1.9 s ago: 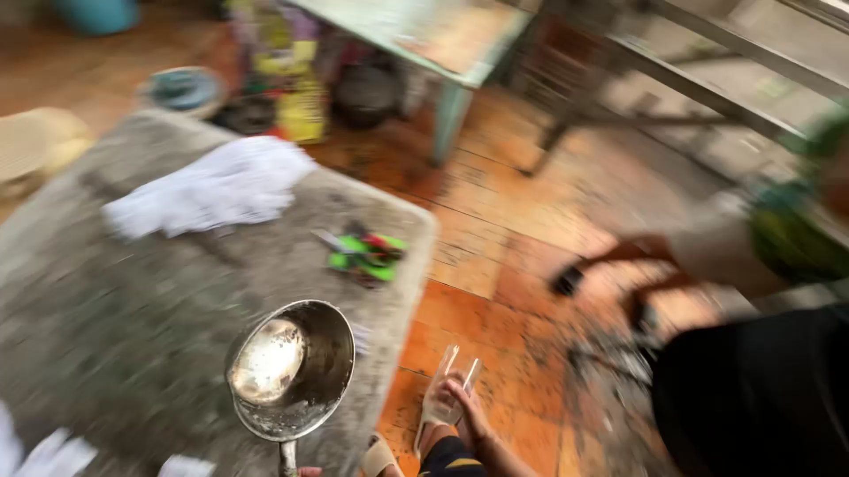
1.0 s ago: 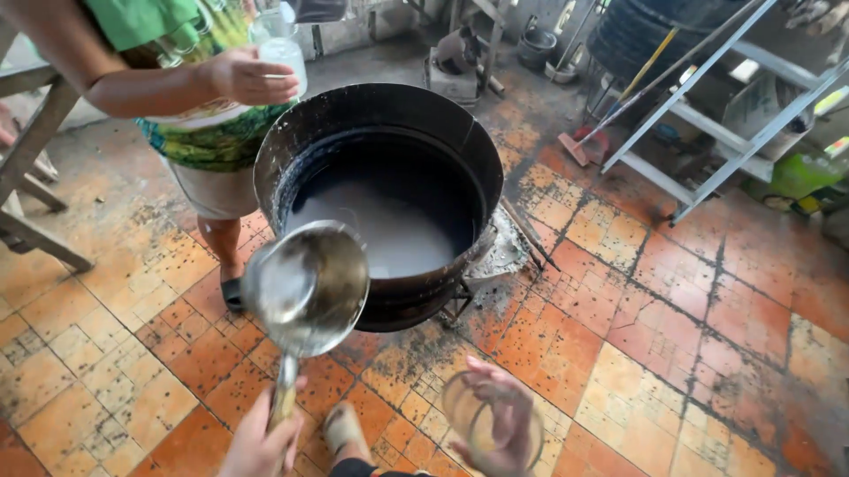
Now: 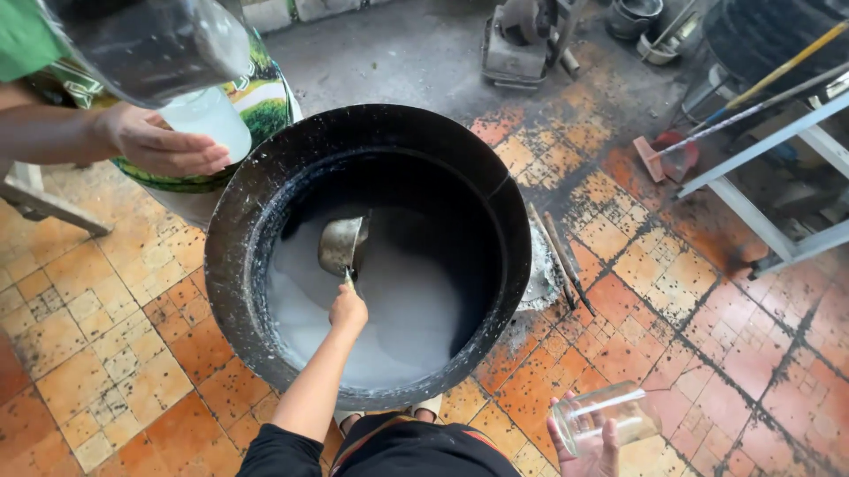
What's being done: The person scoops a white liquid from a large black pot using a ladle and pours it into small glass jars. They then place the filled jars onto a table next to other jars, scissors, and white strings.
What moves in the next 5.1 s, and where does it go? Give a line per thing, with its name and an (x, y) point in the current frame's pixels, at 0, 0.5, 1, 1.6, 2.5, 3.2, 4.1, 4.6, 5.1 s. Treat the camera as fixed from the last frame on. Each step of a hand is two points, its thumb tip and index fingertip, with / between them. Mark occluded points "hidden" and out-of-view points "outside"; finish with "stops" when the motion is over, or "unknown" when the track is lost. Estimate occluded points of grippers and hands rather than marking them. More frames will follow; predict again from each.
metal ladle with wooden handle: (344, 248) (400, 258) (394, 245) (324, 224) (295, 204) (275, 192) (283, 178) (293, 176) (313, 187)
small glass jar: (605, 417) (596, 398) (484, 421) (446, 284) (400, 254) (388, 259) (399, 262) (403, 263) (413, 270)
left hand: (349, 298)/(347, 294) (388, 300)/(387, 304) (346, 352)/(341, 319) (252, 393)/(246, 336) (207, 415)/(207, 334) (187, 428)/(181, 333) (190, 436)/(180, 329) (199, 440)/(183, 326) (218, 442)/(220, 336)
right hand: (610, 419)/(586, 401) (584, 400)/(585, 384) (537, 458)/(506, 411) (419, 297)/(454, 257) (380, 285)/(409, 240) (370, 293)/(398, 245) (380, 296)/(409, 249) (386, 297)/(415, 250) (393, 303)/(426, 253)

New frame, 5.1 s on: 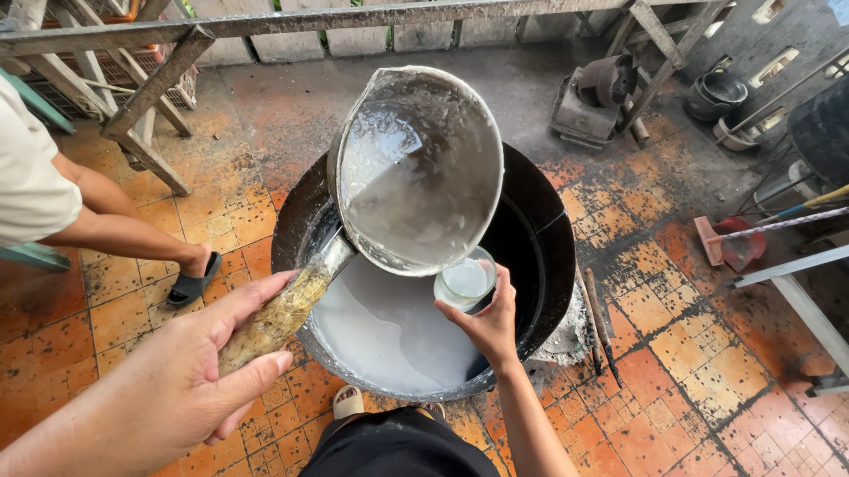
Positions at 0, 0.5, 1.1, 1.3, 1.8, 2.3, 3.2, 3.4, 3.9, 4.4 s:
metal ladle with wooden handle: (414, 174) (425, 173) (432, 170) (435, 170) (436, 166) (438, 182) (400, 294) (402, 318) (418, 220) (413, 279)
small glass jar: (464, 280) (469, 281) (472, 280) (472, 280) (473, 279) (479, 284) (526, 307) (523, 325) (533, 339) (512, 351)
left hand: (285, 366)/(304, 280) (292, 366)/(309, 275) (298, 364)/(314, 275) (298, 365)/(316, 274) (306, 360)/(323, 268) (309, 362)/(321, 277) (366, 357)/(358, 332) (350, 365)/(369, 343) (331, 329)/(368, 278) (371, 368)/(383, 330)
right hand: (439, 305)/(479, 267) (444, 305)/(483, 268) (446, 303)/(487, 266) (447, 301)/(486, 265) (448, 300)/(489, 264) (454, 304)/(491, 262) (497, 327)/(539, 293) (498, 345)/(536, 310) (507, 359)/(545, 325) (487, 372)/(522, 332)

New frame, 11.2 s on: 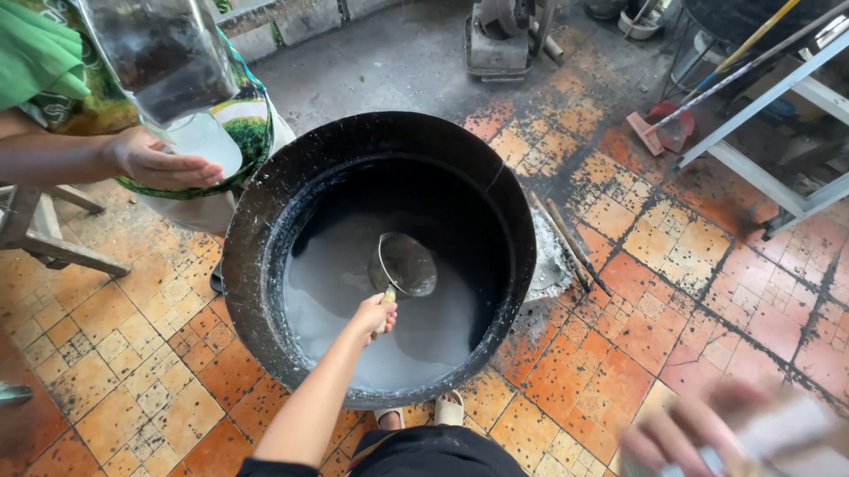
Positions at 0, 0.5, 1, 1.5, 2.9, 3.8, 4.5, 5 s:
metal ladle with wooden handle: (403, 266) (398, 247) (366, 228) (352, 222) (345, 222) (370, 227) (378, 222) (386, 223)
small glass jar: (756, 437) (482, 414) (476, 285) (438, 271) (426, 283) (444, 289) stops
left hand: (396, 307)/(392, 300) (346, 343)/(337, 302) (286, 375)/(290, 309) (262, 392)/(271, 316) (248, 430)/(251, 329) (279, 435)/(279, 329) (286, 431)/(288, 327) (291, 429)/(299, 325)
right hand: (699, 461)/(709, 358) (509, 463)/(520, 411) (451, 303)/(490, 264) (419, 294)/(451, 255) (407, 308)/(435, 264) (424, 312)/(454, 270) stops

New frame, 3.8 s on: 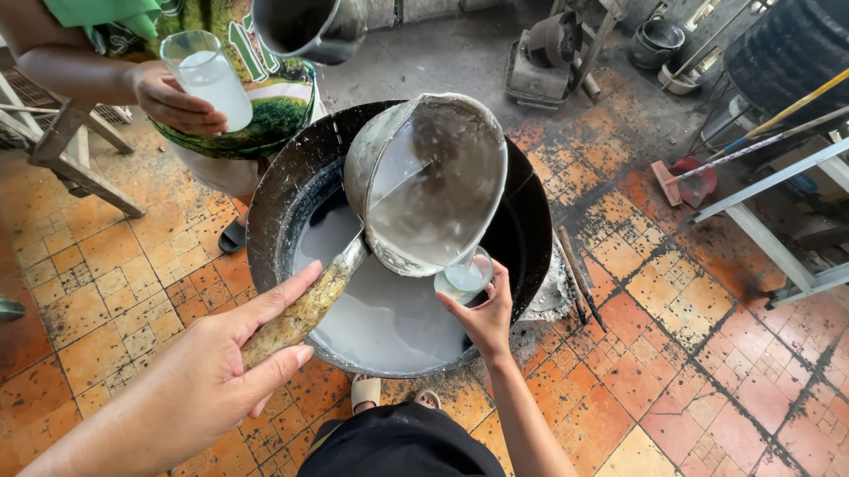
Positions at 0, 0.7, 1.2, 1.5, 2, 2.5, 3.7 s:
metal ladle with wooden handle: (424, 187) (433, 183) (441, 185) (444, 185) (446, 180) (413, 175) (412, 245)
small glass jar: (464, 276) (466, 275) (467, 274) (468, 274) (479, 276) (525, 271) (504, 311)
left hand: (303, 359)/(319, 264) (310, 356)/(330, 262) (316, 355)/(340, 263) (318, 355)/(342, 262) (315, 343)/(335, 258) (319, 314)/(324, 254) (344, 340)/(368, 297)
right hand: (441, 293)/(477, 260) (443, 294)/(480, 259) (445, 292)/(481, 258) (446, 293)/(483, 258) (457, 296)/(494, 257) (498, 290)/(543, 260) (481, 330)/(520, 293)

